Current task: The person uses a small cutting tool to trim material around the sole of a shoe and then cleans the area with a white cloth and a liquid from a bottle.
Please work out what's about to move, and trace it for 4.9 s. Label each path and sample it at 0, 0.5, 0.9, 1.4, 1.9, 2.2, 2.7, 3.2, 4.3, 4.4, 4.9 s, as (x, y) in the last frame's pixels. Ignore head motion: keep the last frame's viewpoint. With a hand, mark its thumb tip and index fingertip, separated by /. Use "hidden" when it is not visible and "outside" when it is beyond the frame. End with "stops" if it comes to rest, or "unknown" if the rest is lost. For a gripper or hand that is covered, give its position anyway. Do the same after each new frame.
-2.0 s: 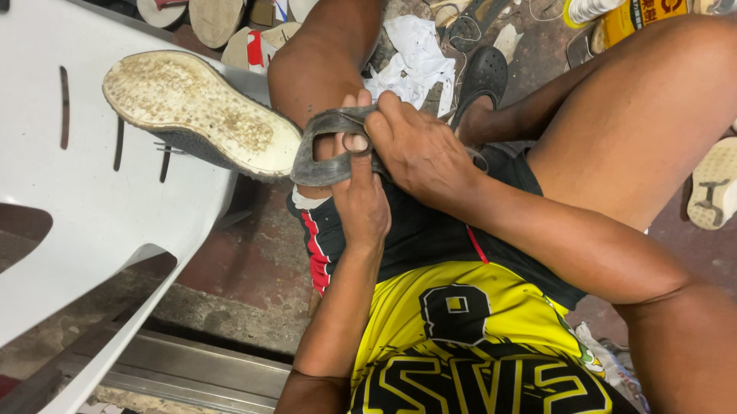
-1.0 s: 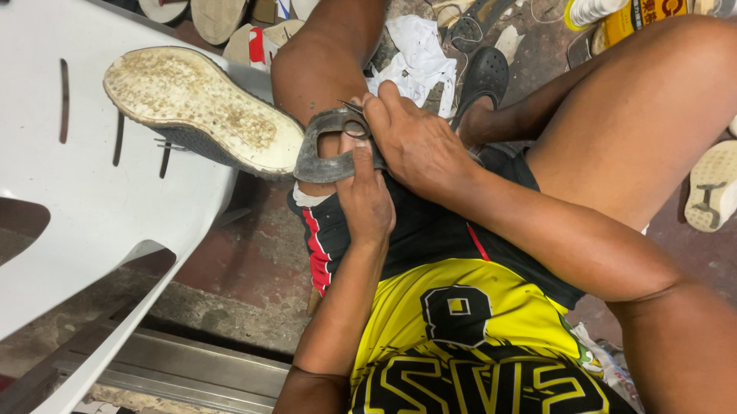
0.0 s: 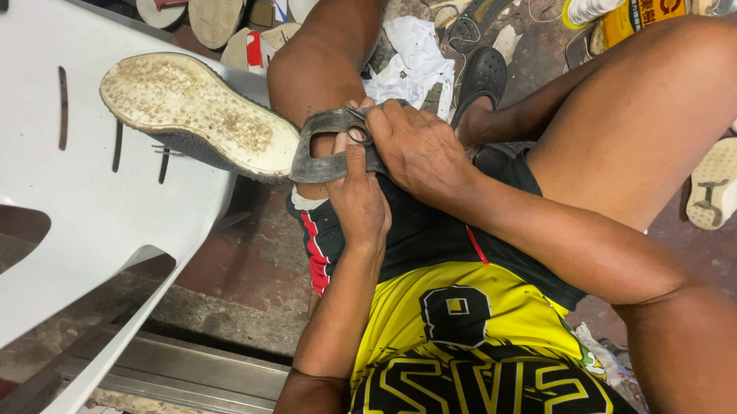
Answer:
dark metal scissors: (362, 124) (369, 103) (363, 124) (384, 112) (354, 132) (351, 128) (380, 112) (354, 133) (357, 126) stops
left hand: (354, 136)/(355, 106) (350, 139)/(354, 113) (349, 136)/(352, 104) (330, 133)/(340, 105) (353, 136)/(355, 110) (355, 135)/(352, 110) (349, 139)/(352, 115) (359, 140)/(364, 116) (359, 139)/(360, 125) (358, 139)/(363, 129) (359, 141)/(366, 135)
right hand: (379, 136)/(370, 103) (382, 122)/(387, 108) (380, 140)/(381, 125) (391, 130)/(401, 109) (376, 142)/(369, 118) (372, 138)/(367, 109) (390, 129)/(403, 110) (373, 149)/(370, 127) stops

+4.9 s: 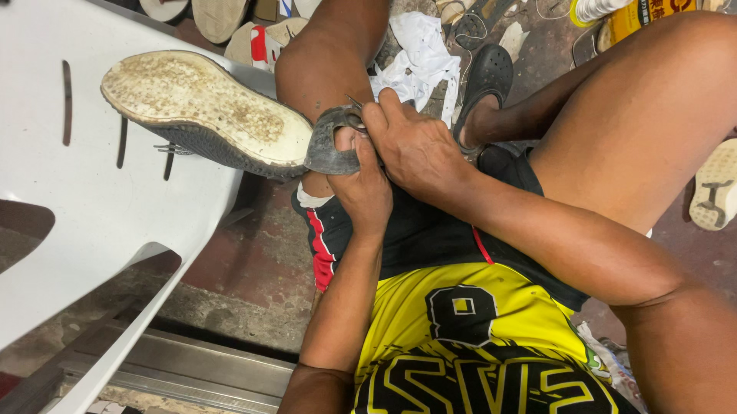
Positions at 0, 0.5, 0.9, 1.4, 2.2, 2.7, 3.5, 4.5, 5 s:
dark metal scissors: (359, 115) (372, 117) (366, 110) (366, 111) (362, 132) (353, 126) (363, 129) (389, 56) (350, 121)
left hand: (363, 134)/(369, 128) (359, 130)/(369, 131) (366, 129)/(372, 134) (363, 130)/(370, 134) (355, 133)/(353, 103) (360, 134)/(363, 118) (360, 132)/(367, 136) (348, 147)/(350, 147) (360, 172)/(359, 165)
right hand: (371, 136)/(378, 120) (383, 138)/(389, 123) (377, 131)/(381, 112) (380, 132)/(382, 114) (380, 147)/(380, 127) (370, 137)/(364, 116) (383, 144)/(385, 133) (395, 74)/(400, 52) (349, 142)/(343, 119)

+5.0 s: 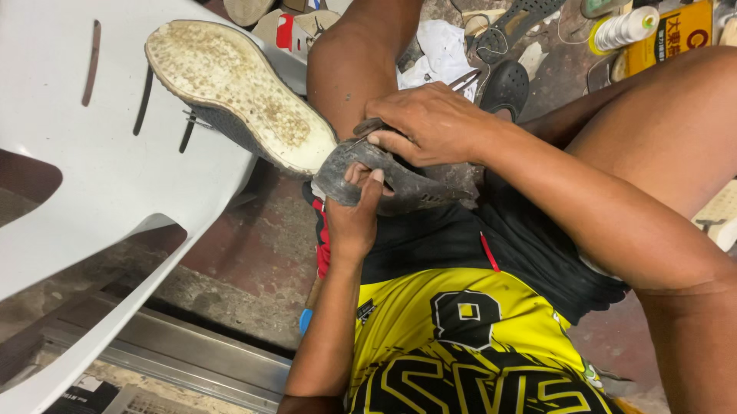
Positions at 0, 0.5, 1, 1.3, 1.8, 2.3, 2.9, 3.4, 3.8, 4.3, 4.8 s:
sneaker with peeled-back dark outsole: (240, 98) (226, 94) (249, 97) (217, 61) outside outside outside outside outside outside outside
dark metal scissors: (378, 124) (384, 120) (391, 111) (414, 112) (578, 132) (616, 139) (679, 156) outside outside (734, 183) (686, 173)
left hand: (380, 175)/(380, 168) (366, 172)/(363, 144) (303, 147)/(343, 135) (313, 137)/(323, 100) (446, 145)/(421, 49) (506, 77)/(533, 42) (574, 90)/(594, 75) (724, 257)/(728, 218) (656, 188)/(668, 150) (709, 166)/(710, 107) (697, 158)/(711, 103)
right hand: (375, 144)/(371, 122) (376, 147)/(379, 126) (386, 169)/(379, 147) (412, 175)/(404, 146) (545, 168)/(556, 135) (561, 198)/(618, 141) (608, 212)/(669, 162) outside outside (717, 195)/outside (679, 191)/(688, 176)

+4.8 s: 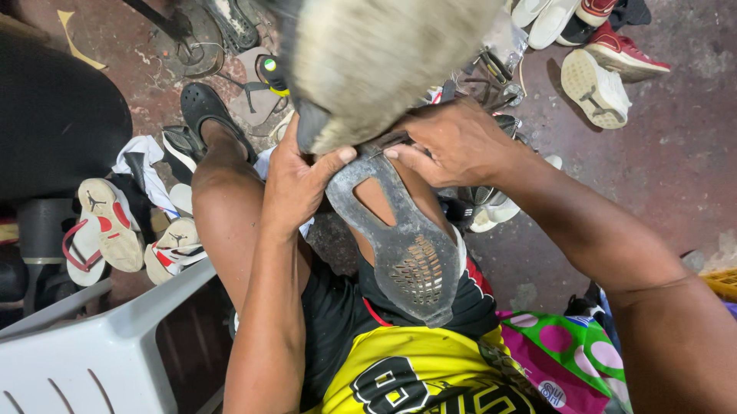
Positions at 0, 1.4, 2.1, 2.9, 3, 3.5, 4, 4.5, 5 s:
sneaker with peeled-back dark outsole: (374, 69) (337, 70) (333, 75) (330, 78) (322, 77) (333, 76) (328, 79) stops
dark metal scissors: (391, 139) (408, 145) (400, 137) (393, 127) (397, 137) (405, 141) (396, 131) (405, 138) (390, 127)
left hand: (353, 151)/(333, 109) (355, 132)/(315, 99) (356, 137)/(313, 100) (354, 139)/(314, 105) (351, 136)/(313, 104) (355, 138)/(312, 107) (355, 139)/(310, 108) stops
right hand: (395, 157)/(401, 135) (409, 164)/(403, 137) (402, 152)/(400, 129) (389, 144)/(406, 127) (399, 155)/(401, 131) (405, 157)/(403, 132) (394, 146)/(403, 130) (397, 154)/(402, 131) (387, 144)/(398, 126)

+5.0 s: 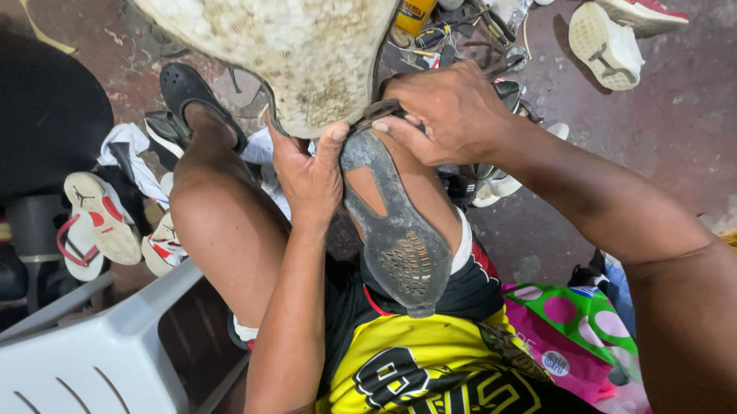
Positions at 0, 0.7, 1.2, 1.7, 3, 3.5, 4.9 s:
dark metal scissors: (387, 110) (400, 122) (420, 138) (422, 131) (414, 132) (424, 140) (422, 142)
left hand: (344, 124)/(296, 90) (345, 123)/(301, 91) (347, 123)/(303, 91) (352, 124)/(310, 94) (353, 120)/(318, 92) (353, 121)/(314, 95) (351, 119)/(310, 91)
right hand: (384, 130)/(396, 109) (392, 138)/(409, 120) (410, 151)/(421, 138) (412, 147)/(427, 133) (404, 149)/(419, 127) (412, 155)/(430, 143) (411, 158)/(433, 140)

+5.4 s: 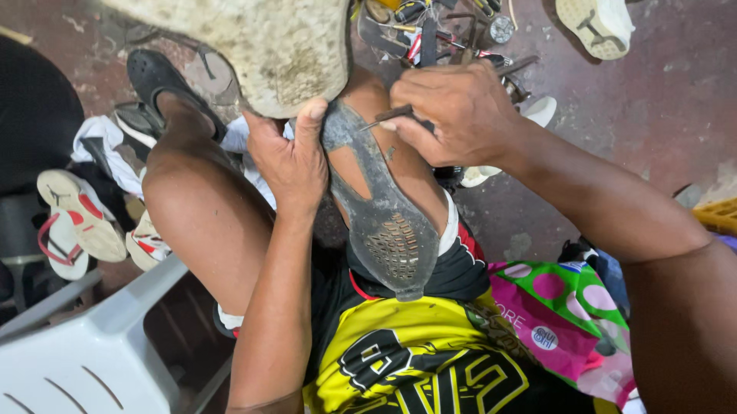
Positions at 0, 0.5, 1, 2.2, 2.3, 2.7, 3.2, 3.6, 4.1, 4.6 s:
sneaker with peeled-back dark outsole: (282, 52) (286, 50) (286, 50) (296, 56) (293, 60) (294, 62) (300, 53) (310, 59) (304, 61) (289, 58)
dark metal scissors: (400, 114) (409, 128) (400, 133) (403, 148) (394, 139) (412, 164) (376, 116) (383, 121) (385, 121) (385, 101)
left hand: (322, 101)/(277, 75) (319, 102)/(273, 74) (320, 98)/(271, 69) (323, 96)/(270, 65) (324, 95)/(271, 67) (325, 93)/(272, 66) (324, 86)/(273, 62) (333, 87)/(281, 62) (326, 81)/(273, 59) (317, 88)/(265, 62)
right hand: (392, 127)/(408, 107) (400, 142)/(416, 122) (402, 150)/(410, 125) (405, 163)/(413, 137) (395, 154)/(400, 129) (420, 176)/(417, 149) (376, 133)/(392, 109) (389, 135)/(404, 112) (390, 138)/(402, 116) (382, 121)/(397, 101)

